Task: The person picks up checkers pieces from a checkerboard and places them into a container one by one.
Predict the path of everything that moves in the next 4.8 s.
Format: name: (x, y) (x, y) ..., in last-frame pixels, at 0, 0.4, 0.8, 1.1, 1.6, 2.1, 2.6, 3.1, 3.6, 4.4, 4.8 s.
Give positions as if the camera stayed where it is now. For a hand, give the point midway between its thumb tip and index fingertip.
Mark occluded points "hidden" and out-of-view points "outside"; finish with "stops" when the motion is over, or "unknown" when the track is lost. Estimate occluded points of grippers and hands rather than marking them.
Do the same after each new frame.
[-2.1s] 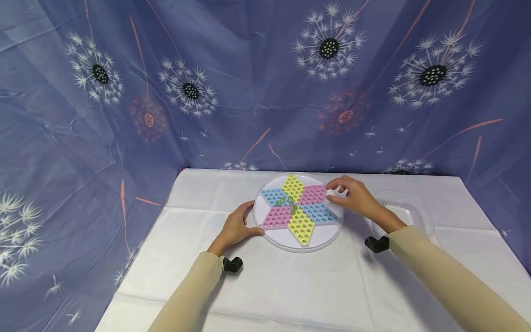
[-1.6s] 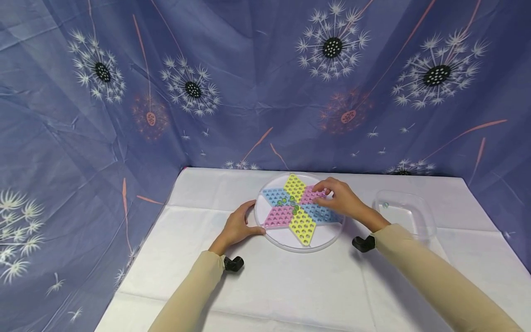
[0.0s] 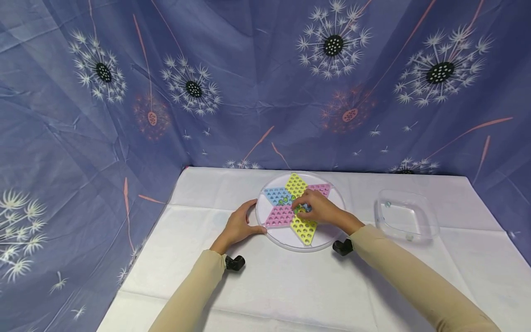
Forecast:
green glass marble: (295, 211) (296, 211) (295, 211) (296, 207) (297, 197) (298, 193) (302, 192) (317, 190) (353, 190) (392, 196) (391, 201)
right hand: (300, 214) (300, 214) (300, 213) (300, 210) (301, 199) (302, 195) (306, 193) (321, 191) (357, 191) (396, 197) (394, 202)

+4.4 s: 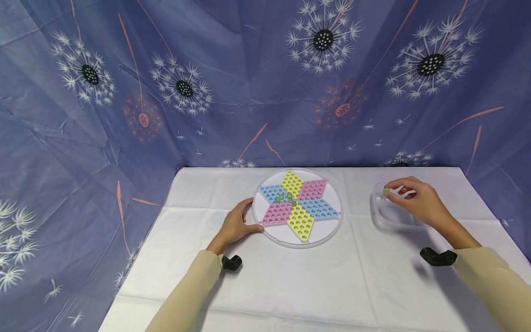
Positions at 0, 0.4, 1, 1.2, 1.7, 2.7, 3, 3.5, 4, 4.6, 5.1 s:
green glass marble: (386, 190) (385, 195) (384, 198) (384, 198) (381, 212) stops
right hand: (390, 191) (389, 196) (388, 200) (389, 198) (389, 195) (374, 189) (366, 187) (349, 184) (334, 185) (316, 189) (306, 191)

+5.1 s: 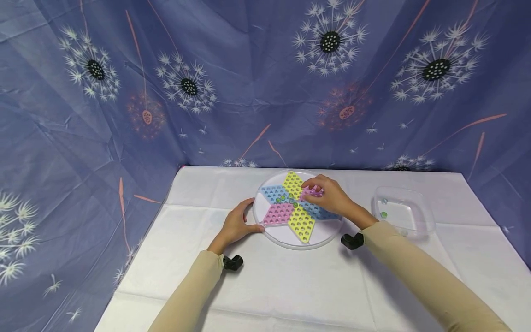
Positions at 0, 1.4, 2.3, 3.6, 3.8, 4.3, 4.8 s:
green glass marble: (295, 205) (296, 205) (295, 205) (297, 196) (300, 196) (311, 195) (330, 194)
right hand: (308, 193) (300, 207) (301, 207) (301, 198) (305, 197) (316, 197) (335, 196)

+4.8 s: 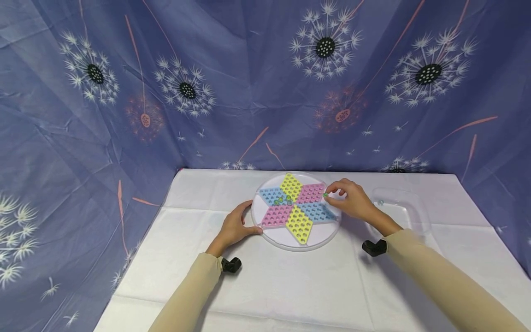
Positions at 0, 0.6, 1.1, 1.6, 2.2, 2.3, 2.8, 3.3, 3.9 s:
green glass marble: (326, 196) (361, 197) (368, 197) (378, 198) (381, 202) (381, 202) (378, 213) stops
right hand: (331, 197) (366, 198) (374, 198) (383, 200) (388, 204) (388, 204) (387, 200) (387, 200) (375, 196)

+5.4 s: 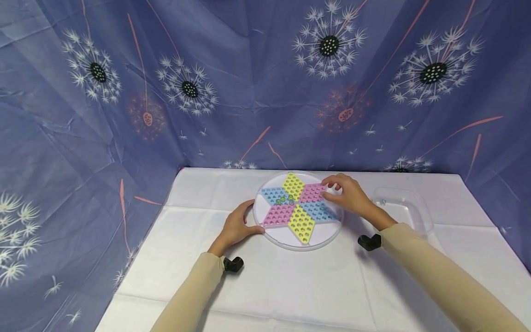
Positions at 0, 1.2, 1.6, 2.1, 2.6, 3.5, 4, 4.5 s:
clear glass marble: (294, 202) (294, 202) (294, 202) (293, 201) (293, 201) (293, 200) (296, 196) (306, 194)
right hand: (327, 190) (301, 197) (298, 203) (297, 205) (296, 205) (298, 202) (299, 197) (312, 195)

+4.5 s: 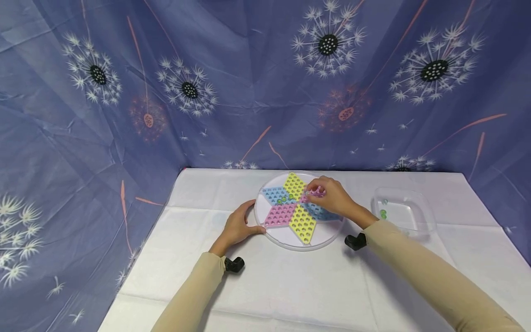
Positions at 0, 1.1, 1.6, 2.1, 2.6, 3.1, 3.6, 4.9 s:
clear glass marble: (307, 194) (363, 194) (372, 196) (379, 196) (381, 198) (385, 198) hidden hidden
right hand: (312, 195) (369, 195) (378, 198) (384, 198) (386, 201) (389, 201) (389, 196) (352, 185)

